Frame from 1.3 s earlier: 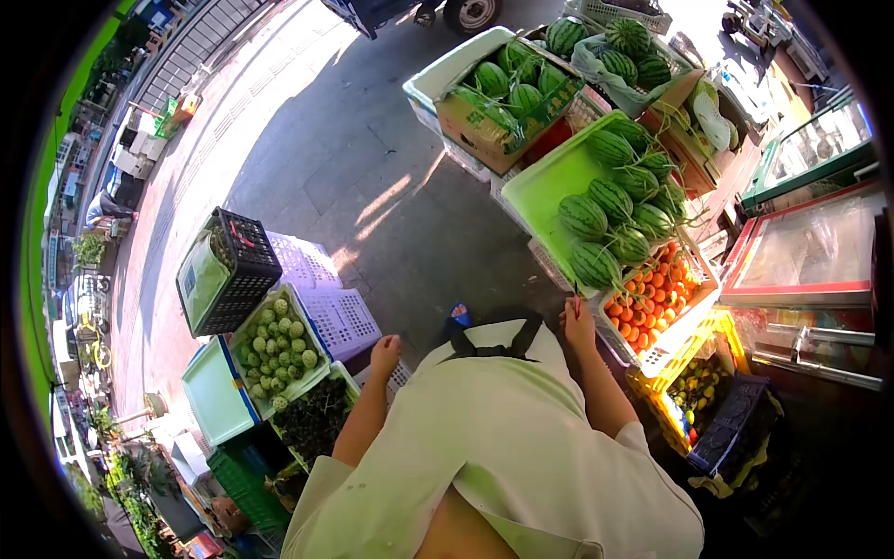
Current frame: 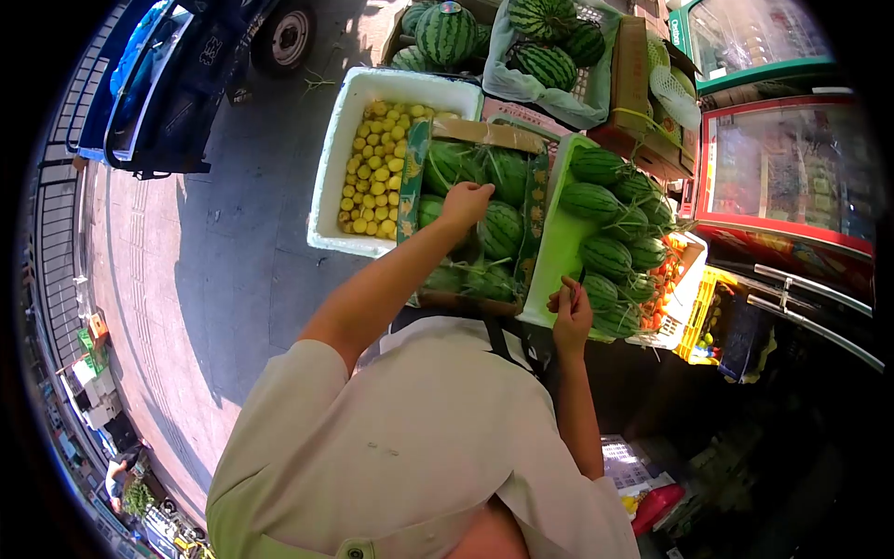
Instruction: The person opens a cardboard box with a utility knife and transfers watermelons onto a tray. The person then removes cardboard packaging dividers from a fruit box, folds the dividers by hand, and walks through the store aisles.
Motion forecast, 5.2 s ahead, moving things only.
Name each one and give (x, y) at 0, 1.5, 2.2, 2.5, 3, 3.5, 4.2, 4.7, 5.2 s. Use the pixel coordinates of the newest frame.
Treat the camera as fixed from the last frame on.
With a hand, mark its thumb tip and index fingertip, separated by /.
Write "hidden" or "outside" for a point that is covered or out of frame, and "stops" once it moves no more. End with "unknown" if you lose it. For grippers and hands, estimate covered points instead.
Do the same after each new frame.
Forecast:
cardboard watermelon box: (472, 217) (472, 217) (472, 217) (470, 199) (474, 186) (474, 186) (506, 200) (484, 208) (469, 217)
pink utility knife: (574, 291) (574, 253) (566, 222) (561, 186) (596, 232) (611, 269) (616, 296) (534, 306) (484, 319)
clear plastic film with tape: (472, 210) (472, 210) (485, 194) (475, 184) (458, 174) (482, 203) (545, 275) (481, 261) (433, 268)
left hand: (491, 185)/(479, 191) (506, 184)/(495, 171) (520, 172)/(515, 144) (519, 171)/(506, 166) (451, 185)/(452, 182) (456, 186)/(454, 151) (550, 299)/(540, 293) (499, 302)/(493, 300) (448, 317)/(448, 315)
right hand: (565, 289)/(563, 279) (568, 255)/(569, 253) (559, 227)/(556, 227) (556, 192)/(556, 198) (598, 231)/(581, 245) (617, 272)/(599, 271) (618, 301)/(609, 296) (534, 316)/(530, 312) (481, 326)/(480, 323)

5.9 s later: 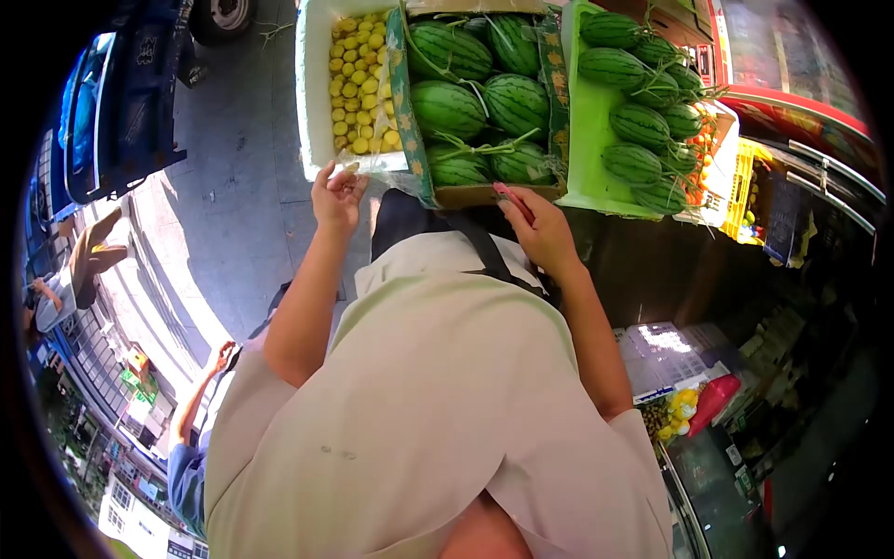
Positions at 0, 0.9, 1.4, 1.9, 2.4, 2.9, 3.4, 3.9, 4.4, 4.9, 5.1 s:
cardboard watermelon box: (478, 101) (483, 107) (495, 104) (500, 102) (488, 102) (485, 114) (487, 114) (478, 120) (488, 123) stops
pink utility knife: (513, 200) (558, 140) (603, 137) (610, 150) (574, 187) (567, 216) (570, 230) (587, 235) (606, 232) (436, 174) (404, 183)
clear plastic film with tape: (374, 168) (388, 124) stops
left hand: (334, 166)/(351, 166) (429, 162)/(414, 142) (407, 163)/(413, 150) (409, 155)/(415, 144) (432, 178)/(403, 185) (449, 218)/(444, 204) (437, 228)/(417, 205) (532, 510)/(586, 533) (524, 440)/(551, 441) (439, 212)/(450, 198) (411, 200)/(422, 204)
right hand: (506, 207)/(505, 192) (547, 149)/(566, 147) (581, 138)/(587, 154) (594, 136)/(589, 141) (550, 178)/(563, 193) (545, 213)/(549, 216) (547, 228)/(549, 231) (565, 219)/(560, 226) (577, 222)/(564, 214) (495, 188)/(501, 159) (509, 182)/(526, 153)

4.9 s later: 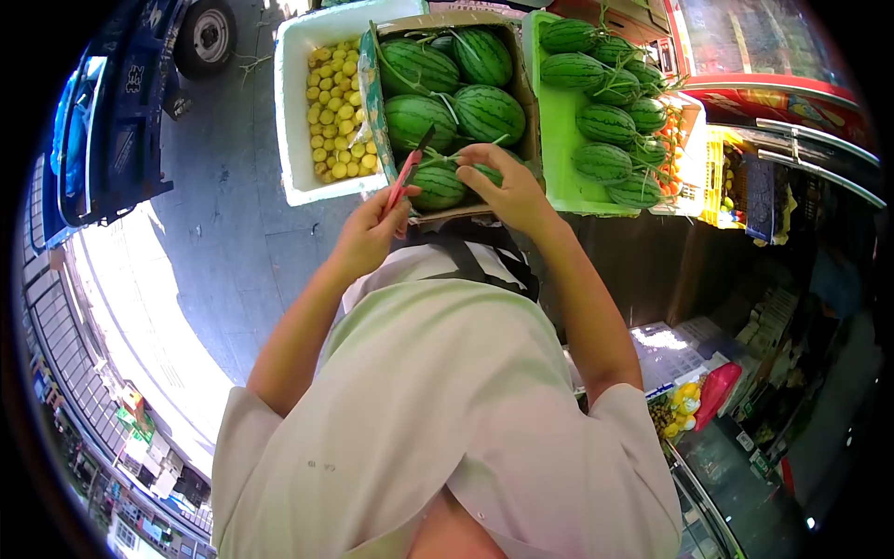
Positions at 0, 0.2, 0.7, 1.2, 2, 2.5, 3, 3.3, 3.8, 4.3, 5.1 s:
cardboard watermelon box: (450, 119) (450, 119) (475, 107) (491, 86) (526, 77) (516, 82) (503, 83) (497, 88) (499, 83) (522, 83) (464, 96)
pink utility knife: (407, 172) (377, 183) (418, 184) (409, 154) (433, 165) (443, 163) (400, 155) (395, 131) (406, 126) (438, 131) (393, 153)
small striped watermelon: (485, 170) (483, 167) (511, 164) (520, 154) (578, 104) (580, 96) stops
small striped watermelon: (487, 115) (487, 115) (487, 115) (487, 115) (487, 115) (487, 115) (494, 103) (525, 98) (614, 136) (576, 140) (574, 135)
left hand: (412, 206)/(421, 194) (384, 198)/(396, 202) (420, 190)/(421, 228) (400, 154)/(413, 206) (426, 154)/(445, 205) (441, 159)/(461, 185) (388, 137)/(406, 180) (392, 126)/(403, 142) (420, 151)/(419, 144) (468, 140)/(446, 146) (417, 162)/(397, 174)
right hand: (461, 176)/(466, 152) (480, 181)/(494, 151) (469, 154)/(469, 151) (557, 154)/(560, 149) (619, 94)/(618, 101) (567, 75)/(571, 66) (514, 86)/(514, 84) (603, 96)/(604, 86) (668, 133)/(671, 129) (637, 129)/(634, 131) (471, 133)/(476, 134)

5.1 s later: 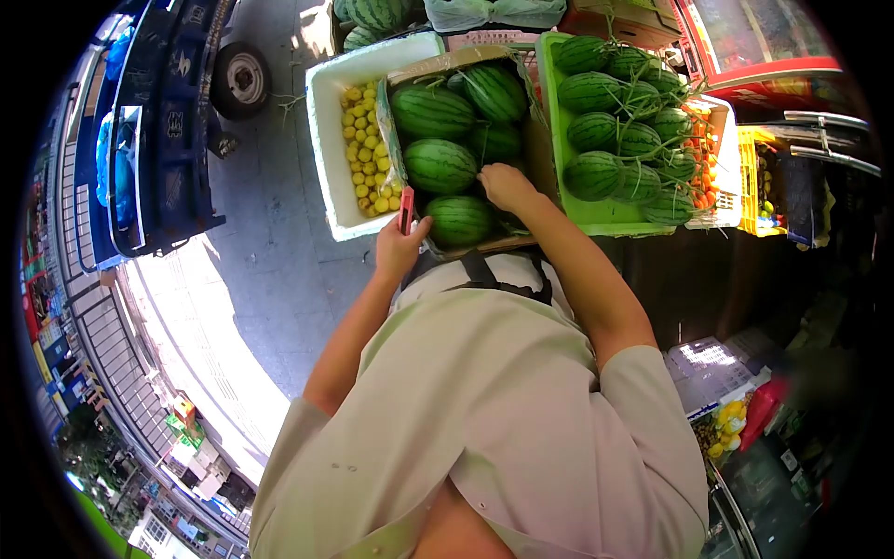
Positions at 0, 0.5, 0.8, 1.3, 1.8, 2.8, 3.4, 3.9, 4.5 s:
cardboard watermelon box: (464, 151) (460, 144) (477, 136) (512, 131) (511, 129) (512, 136) (488, 109) (484, 134) (453, 138)
pink utility knife: (407, 210) (404, 202) (412, 195) (443, 178) (443, 180) (445, 190) (405, 178) (421, 195) (393, 200)
small striped watermelon: (440, 165) (481, 163) (610, 195) (622, 203) (624, 204) (611, 210) (609, 188) (616, 214) (616, 214)
small striped watermelon: (458, 219) (458, 219) (458, 219) (458, 219) (458, 219) (458, 219) (458, 219) (458, 219) (439, 187)
left hand: (427, 217)/(413, 227) (424, 210)/(411, 224) (432, 203)/(419, 217) (461, 189)/(449, 203) (462, 194)/(452, 207) (463, 202)/(452, 216) (432, 180)/(418, 202) (441, 201)/(427, 218) (410, 208)/(400, 225)
right hand: (480, 180)/(487, 179) (492, 158)/(496, 177) (661, 210)/(655, 229) (654, 201)/(649, 210) (663, 195)/(656, 204) (636, 198)/(640, 209) (639, 193)/(629, 208) (511, 203)/(518, 196) (471, 211)/(480, 211)

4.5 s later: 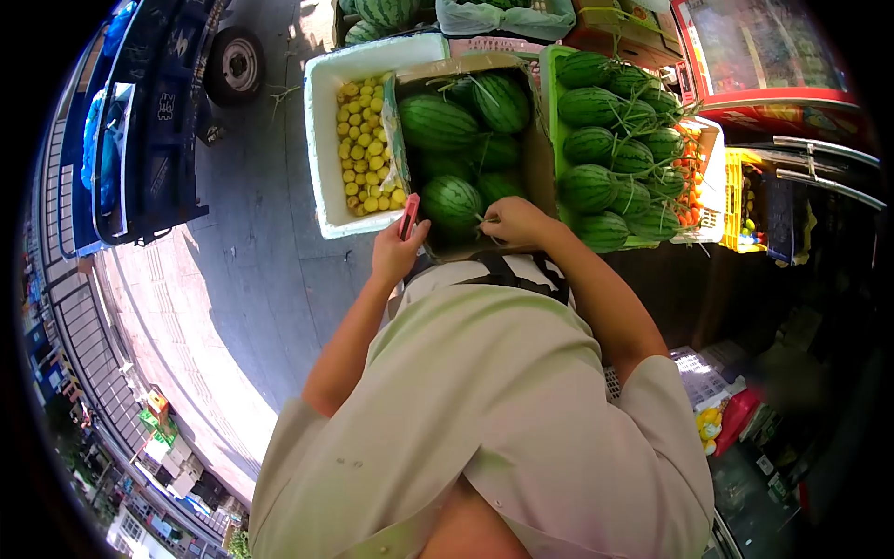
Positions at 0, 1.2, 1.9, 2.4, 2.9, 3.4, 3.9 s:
cardboard watermelon box: (469, 157) (514, 141) (512, 143) (491, 166) (498, 153) (506, 149) (518, 145)
pink utility knife: (408, 217) (450, 208) (457, 209) (427, 235) (436, 225) (436, 216) (457, 211)
small striped watermelon: (451, 204) (665, 73) (637, 80) stops
small striped watermelon: (437, 123) (437, 123) (437, 123) (441, 143) (454, 144) (640, 158) (720, 137)
left hand: (426, 225)/(414, 241) (470, 211)/(465, 224) (477, 216)/(468, 229) (446, 240)/(440, 255) (457, 231)/(449, 243) (455, 224)/(449, 235) (478, 216)/(471, 225)
right hand: (487, 230)/(493, 229) (708, 66)/(699, 75) (690, 63)/(691, 69) (485, 168)/(491, 145) (492, 171)/(497, 166) (693, 148)/(690, 162) (748, 140)/(741, 148)

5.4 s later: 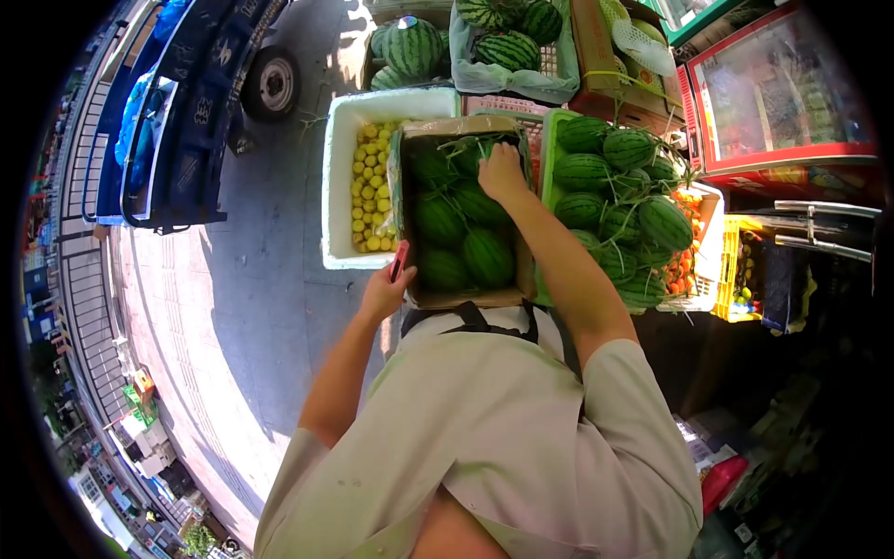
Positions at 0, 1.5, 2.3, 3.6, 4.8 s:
cardboard watermelon box: (464, 212) (477, 204) (469, 190) (490, 187) (456, 197)
pink utility knife: (398, 261) (406, 245) (403, 239) (420, 236) (390, 242)
small striped watermelon: (478, 158) (478, 158) (507, 159) (656, 238) (641, 250)
loose green vine stem: (468, 145) (354, 2) hidden hidden hidden
left hand: (415, 269)/(408, 277) (422, 256)/(411, 269) (419, 250)/(409, 260) (439, 246)/(433, 252) (403, 253)/(393, 265)
right hand: (479, 162)/(495, 150) (372, 138)/(382, 77) (497, 146)/(527, 157) (682, 233)/(671, 237) (632, 248)/(657, 260)

